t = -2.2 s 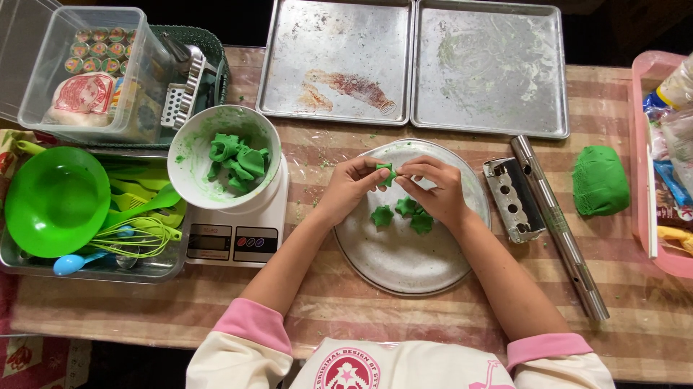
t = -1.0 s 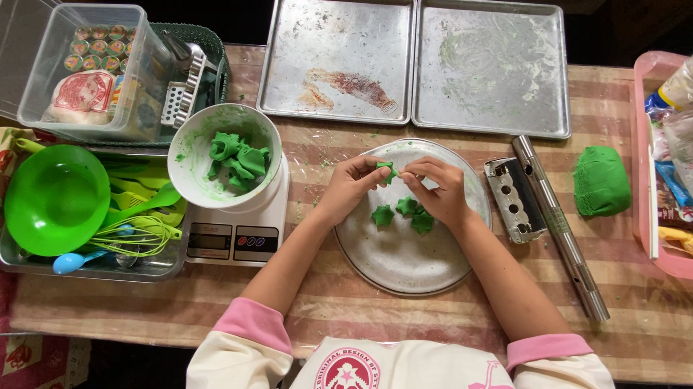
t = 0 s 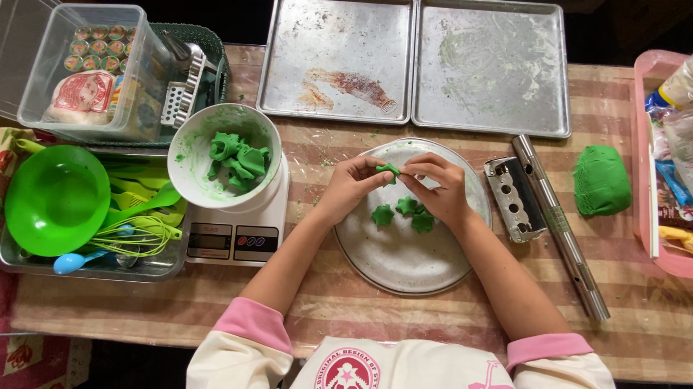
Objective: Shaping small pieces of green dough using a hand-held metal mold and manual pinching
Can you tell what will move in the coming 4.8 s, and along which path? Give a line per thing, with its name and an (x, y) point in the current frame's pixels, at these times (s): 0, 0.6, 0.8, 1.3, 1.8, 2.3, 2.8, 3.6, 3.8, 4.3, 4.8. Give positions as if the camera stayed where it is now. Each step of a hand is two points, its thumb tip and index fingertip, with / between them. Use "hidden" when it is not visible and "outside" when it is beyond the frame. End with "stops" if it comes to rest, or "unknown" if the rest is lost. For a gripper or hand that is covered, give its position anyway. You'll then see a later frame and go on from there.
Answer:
left hand: (395, 175)/(392, 163) (394, 175)/(391, 164) (395, 176)/(391, 164) (395, 177)/(393, 164) (393, 173)/(393, 163) (394, 175)/(394, 166) (392, 174)/(392, 166) (382, 166)/(384, 157) (393, 170)/(395, 162) stops

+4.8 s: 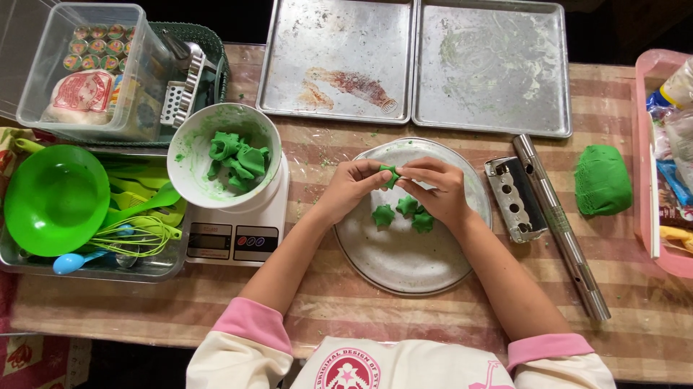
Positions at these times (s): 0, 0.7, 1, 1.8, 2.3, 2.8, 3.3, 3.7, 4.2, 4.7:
small star-shaped green dough piece: (390, 175) (389, 176) (389, 175) (384, 166) (402, 166) (401, 165) (400, 168) (398, 171) stops
left hand: (391, 174)/(394, 168) (390, 174)/(392, 163) (391, 174)/(391, 163) (384, 167)/(379, 157) (390, 170)/(395, 158) (390, 170)/(392, 160) (395, 176)/(393, 158) (394, 175)/(393, 162) stops
right hand: (396, 176)/(397, 172) (397, 175)/(399, 174) (397, 173)/(396, 170) (393, 179)/(395, 165) (400, 173)/(400, 171) (402, 173)/(407, 159) (402, 172)/(405, 162) (397, 176)/(400, 166) stops

